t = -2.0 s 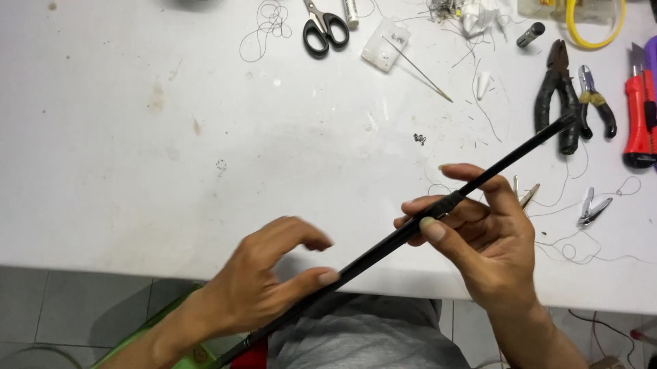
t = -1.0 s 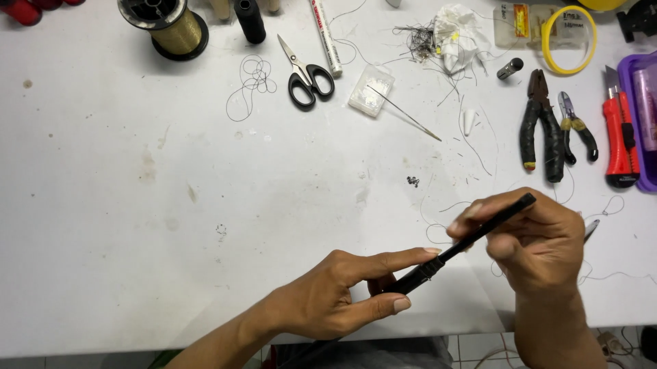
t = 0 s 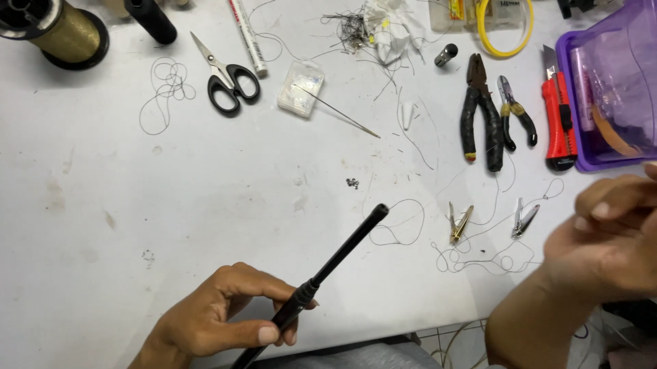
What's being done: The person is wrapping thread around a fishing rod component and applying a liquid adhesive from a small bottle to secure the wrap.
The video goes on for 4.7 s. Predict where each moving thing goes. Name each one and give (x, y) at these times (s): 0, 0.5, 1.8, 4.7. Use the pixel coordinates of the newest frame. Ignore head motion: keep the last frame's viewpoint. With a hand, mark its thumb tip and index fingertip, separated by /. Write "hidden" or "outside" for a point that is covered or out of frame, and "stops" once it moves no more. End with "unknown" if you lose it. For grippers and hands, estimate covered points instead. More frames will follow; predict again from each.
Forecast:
black telescopic fishing rod: (295, 304) (299, 304) (294, 314) (299, 325)
gold nail clipper: (458, 227) (458, 227) (455, 154) (457, 150)
left hand: (277, 335)/(311, 307) (291, 328)/(319, 308) (284, 357)/(308, 321) (286, 367)/(309, 330)
right hand: outside/(644, 171) (571, 182)/(579, 174) (464, 164)/(468, 157) unknown

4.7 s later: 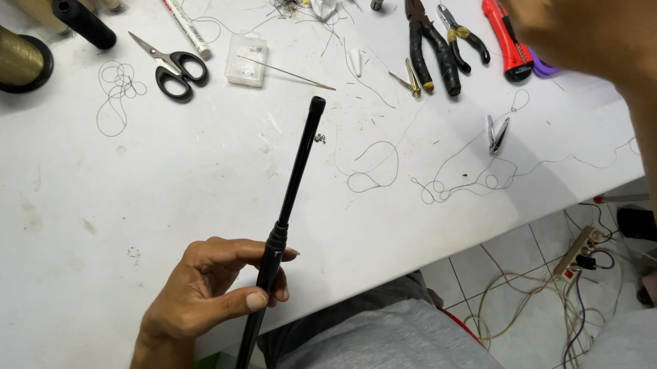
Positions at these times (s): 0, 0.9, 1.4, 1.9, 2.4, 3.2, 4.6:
black telescopic fishing rod: (272, 255) (273, 254) (275, 251) (274, 254) (285, 240) (271, 245) (288, 252)
long thin black thread: (457, 187) (457, 187) (458, 185) (461, 193) (444, 237) (437, 236) (450, 230)
left hand: (267, 297)/(282, 258) (271, 299)/(292, 261) (273, 296)/(294, 258) (275, 296)/(289, 265) (289, 272)/(299, 250) (294, 273)/(284, 242) (319, 285)/(320, 292)

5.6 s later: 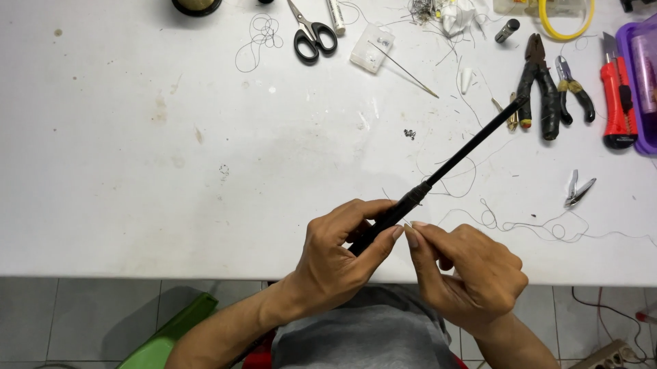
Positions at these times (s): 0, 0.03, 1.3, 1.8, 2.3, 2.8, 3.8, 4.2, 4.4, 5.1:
left hand: (400, 230)/(396, 204) (399, 230)/(392, 203) (389, 205)/(408, 225) (392, 207)/(412, 224) (379, 222)/(398, 203) (406, 225)/(406, 215) (378, 202)/(378, 196) (389, 206)/(389, 202) (385, 202)/(387, 198) (388, 210)/(389, 204)
right hand: (411, 228)/(418, 226) (411, 226)/(418, 226) (424, 221)/(407, 184) (416, 229)/(409, 204) (414, 220)/(410, 205) (418, 224)/(413, 207) (438, 231)/(443, 222) (429, 225)/(430, 214) (427, 223)/(429, 221) (434, 227)/(436, 224)

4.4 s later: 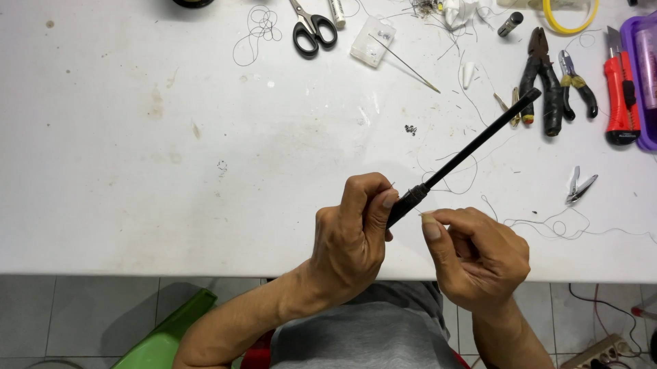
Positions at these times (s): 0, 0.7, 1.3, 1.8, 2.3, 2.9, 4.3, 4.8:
long thin black thread: (510, 221) (511, 223) (508, 223) (509, 223) (508, 221) (521, 224) (531, 221) (500, 219)
left hand: (387, 198)/(388, 194) (390, 206)/(391, 200) (390, 200)/(389, 194) (391, 194)/(391, 191) (389, 194)/(389, 191) (391, 193)/(390, 198) (402, 224)/(406, 198) (397, 212)/(401, 187)
right hand: (429, 220)/(430, 218) (436, 224)/(437, 221) (435, 225)/(436, 222) (427, 228)/(426, 218) (431, 226)/(429, 216) (428, 222)/(431, 216) (432, 214)/(433, 211) (459, 248)/(459, 248)

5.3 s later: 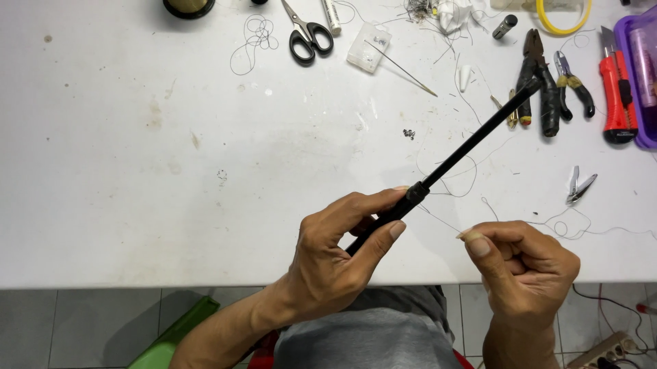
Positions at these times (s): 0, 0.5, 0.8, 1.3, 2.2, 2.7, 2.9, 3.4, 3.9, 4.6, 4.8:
black telescopic fishing rod: (407, 202) (407, 197) (402, 196) (400, 193) (399, 190) (397, 191) (396, 191) (396, 192) stops
left hand: (398, 226)/(401, 191) (399, 219)/(400, 188) (392, 219)/(399, 186) (393, 211)/(402, 186) (411, 201)/(402, 181) (409, 202)/(399, 184) stops
right hand: (474, 236)/(469, 232) (477, 244)/(474, 243) (474, 235)/(468, 231) (469, 232)/(463, 229) (464, 243)/(459, 238) (468, 238)/(463, 235) (465, 239)/(462, 235) (462, 239)/(459, 235) (455, 240)/(456, 229) (442, 255)/(450, 233) (450, 244)/(452, 223)

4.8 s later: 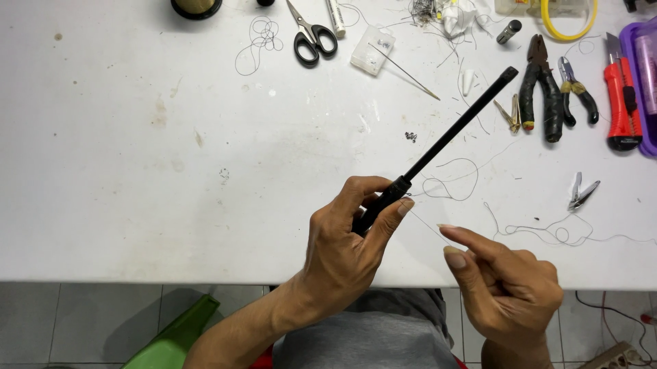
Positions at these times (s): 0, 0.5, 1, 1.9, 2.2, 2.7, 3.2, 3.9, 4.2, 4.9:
black telescopic fishing rod: (391, 195) (391, 198) (390, 198) (392, 202) (392, 204) (397, 208) (400, 211) (402, 210) (401, 210) (397, 206)
long thin black thread: (498, 228) (496, 225) (495, 225) (492, 223) (492, 221) (490, 224) (491, 226) (493, 227) (494, 228) (495, 249)
left hand: (404, 205)/(395, 189) (405, 214)/(394, 193) (401, 214)/(392, 195) (395, 220)/(402, 200) (387, 216)/(414, 200) (399, 225)/(404, 218) (396, 212)/(408, 227) (403, 220)/(416, 223) (403, 217)/(414, 224) (403, 216)/(414, 217)
right hand: (449, 248)/(452, 227) (461, 236)/(459, 229) (458, 238)/(455, 232) (452, 233)/(451, 225) (450, 233)/(447, 224) (446, 237)/(445, 227) (449, 237)/(448, 228) (451, 240)/(451, 230) (452, 240)/(452, 232) (454, 260)/(454, 250)

